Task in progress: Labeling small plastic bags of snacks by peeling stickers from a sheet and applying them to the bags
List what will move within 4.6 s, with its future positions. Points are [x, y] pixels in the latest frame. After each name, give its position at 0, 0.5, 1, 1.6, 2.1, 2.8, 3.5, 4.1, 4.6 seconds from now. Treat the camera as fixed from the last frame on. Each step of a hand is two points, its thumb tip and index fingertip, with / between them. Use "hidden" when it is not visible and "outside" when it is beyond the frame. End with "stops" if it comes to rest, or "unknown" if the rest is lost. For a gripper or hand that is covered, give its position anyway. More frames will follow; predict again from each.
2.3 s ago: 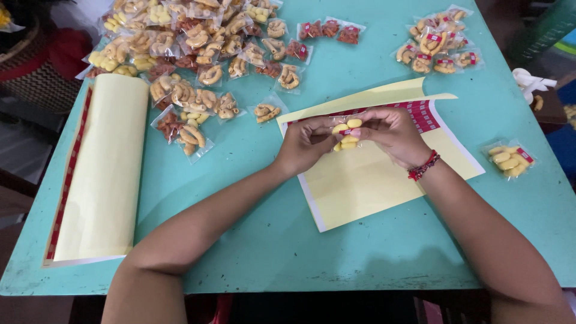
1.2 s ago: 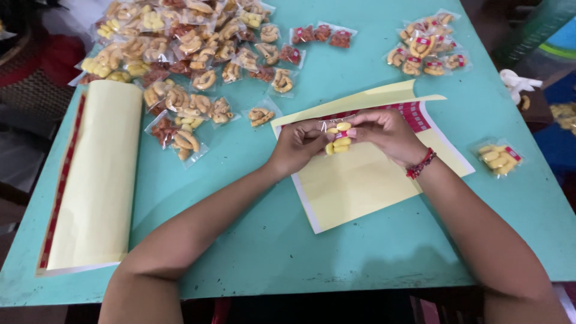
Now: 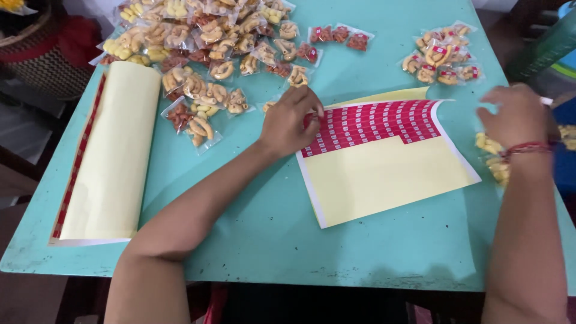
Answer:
yellow backing sheet with red stickers: [383, 160] [371, 156] [370, 157] [370, 157] [370, 156] [370, 157] [380, 162] stops
small red label sticker: hidden [403, 136] [401, 137] [400, 135] [401, 134] [409, 133] [365, 127] [351, 134] [350, 135]
left hand: [312, 119]/[319, 114] [340, 173]/[344, 141] [339, 174]/[344, 141] [340, 174]/[344, 141] [340, 174]/[345, 141] [339, 173]/[344, 141] [356, 150]/[346, 124] [355, 132]/[347, 128] [357, 135]/[348, 129]
right hand: [482, 108]/[483, 101] [409, 140]/[407, 134] [401, 143]/[402, 134] [402, 140]/[401, 134] [403, 138]/[402, 133] [413, 132]/[409, 128] [372, 129]/[372, 125] [360, 135]/[358, 134] [367, 128]/[361, 124]

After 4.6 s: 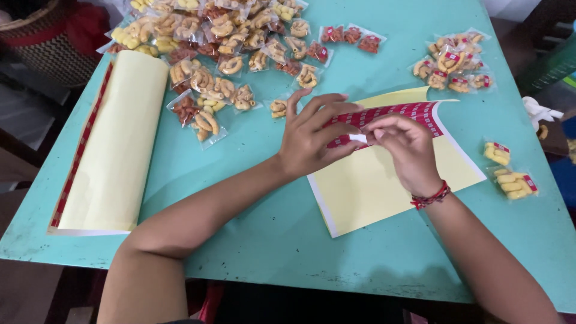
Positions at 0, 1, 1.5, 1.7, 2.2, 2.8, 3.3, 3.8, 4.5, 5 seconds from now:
small bag of yellow snacks: [211, 104] [211, 104] hidden hidden hidden [269, 71] [347, 104] [347, 123] [354, 135] [356, 144]
small red label sticker: [357, 138] [373, 132] [386, 123] [387, 123] [390, 120] [394, 118] [400, 115] [398, 117] [386, 132] [385, 116]
left hand: [365, 138]/[356, 131] [358, 133]/[354, 94] [253, 91]/[248, 70] [240, 94]/[228, 67] [208, 99]/[223, 97] [252, 74]/[252, 73] [342, 104]/[345, 90] [344, 108]/[350, 105] [366, 154]/[345, 116] [359, 153]/[353, 131]
right hand: [375, 131]/[369, 127] [381, 135]/[378, 131] [394, 123]/[392, 120] [395, 123]/[393, 119] [398, 120]/[397, 119] [402, 117]/[401, 115] [409, 115]/[406, 115] [411, 118]/[408, 114] [401, 137]/[394, 129] [394, 140]/[394, 120]

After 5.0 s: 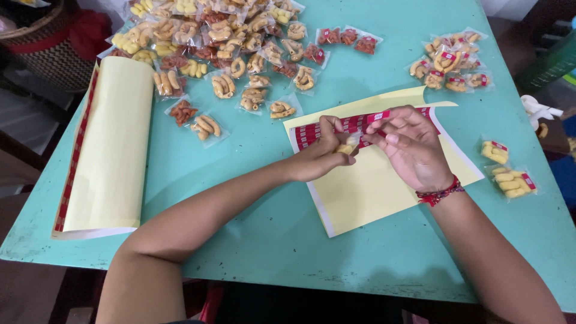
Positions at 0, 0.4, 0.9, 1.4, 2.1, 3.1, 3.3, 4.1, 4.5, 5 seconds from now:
small bag of yellow snacks: [348, 145] [355, 148] [362, 149] [352, 135] stops
small red label sticker: [378, 116] [383, 98] [380, 100] [373, 121] [355, 133] [352, 136] stops
left hand: [354, 153]/[347, 132] [352, 141]/[359, 139] [358, 147]/[364, 137] [343, 133]/[351, 121] [339, 137]/[346, 125] [348, 146]/[349, 123] [346, 148]/[347, 124] [345, 145]/[350, 119] [347, 146]/[351, 122] [347, 143]/[355, 121]
right hand: [387, 140]/[387, 120] [382, 133]/[392, 103] [378, 134]/[391, 103] [386, 117]/[386, 117] [363, 128]/[363, 129] [360, 130]/[360, 133] stops

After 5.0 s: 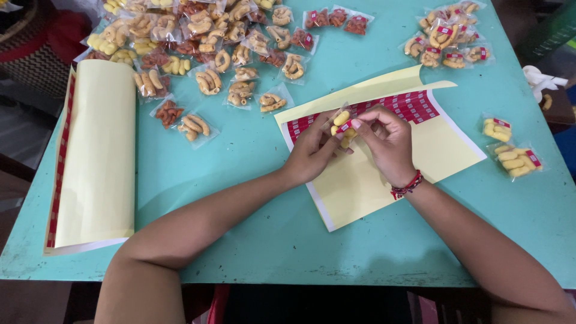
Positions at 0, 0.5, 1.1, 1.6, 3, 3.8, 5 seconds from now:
left hand: [341, 134]/[347, 110] [343, 135]/[347, 109] [344, 134]/[349, 112] [333, 135]/[349, 125] [345, 135]/[343, 129] [350, 128]/[351, 120] [341, 132]/[344, 123]
right hand: [353, 121]/[353, 122] [346, 126]/[351, 123] [344, 131]/[353, 128] [340, 135]/[348, 135] [351, 127]/[358, 119] [353, 128]/[355, 121] [341, 138]/[346, 130]

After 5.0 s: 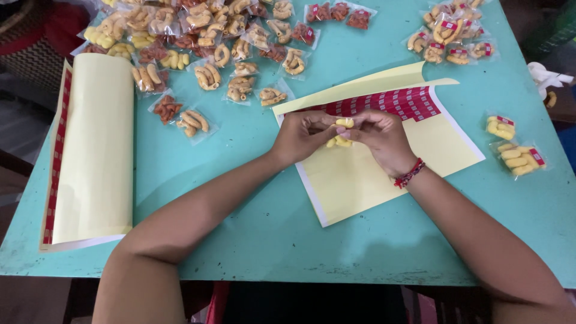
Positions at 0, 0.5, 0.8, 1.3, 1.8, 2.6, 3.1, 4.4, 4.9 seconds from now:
small bag of yellow snacks: [341, 132] [344, 134] [345, 134] [346, 130] [345, 133] [525, 71] [510, 130] [501, 132] [501, 132]
small red label sticker: [342, 131] [344, 131] [345, 132] [346, 130] [342, 129] [530, 64] [518, 123] [504, 130] [504, 130]
left hand: [341, 129]/[344, 120] [341, 132]/[345, 125] [340, 131]/[345, 125] [346, 136]/[344, 119] [343, 134]/[346, 119] [336, 137]/[352, 129] [340, 142]/[352, 128] [335, 162]/[339, 122] [336, 162]/[337, 125]
right hand: [341, 134]/[346, 127] [352, 130]/[353, 127] [352, 131]/[353, 127] [354, 134]/[352, 123] [351, 133]/[346, 123] [528, 68]/[544, 49] [515, 126]/[514, 121] [410, 125]/[410, 117] [374, 118]/[400, 127]

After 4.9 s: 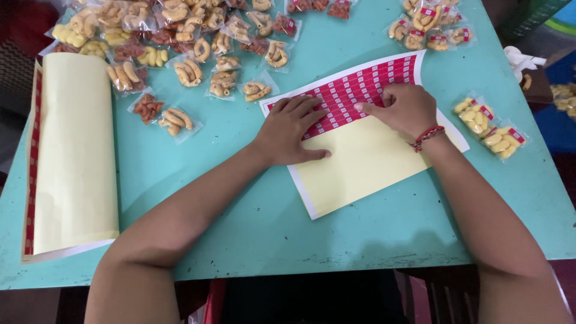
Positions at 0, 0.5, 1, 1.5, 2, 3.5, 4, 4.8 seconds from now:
right hand: [361, 107]/[386, 115] [398, 112]/[406, 105] [406, 115]/[411, 108] [406, 116]/[413, 106] [410, 112]/[412, 109] [405, 115]/[413, 110] stops

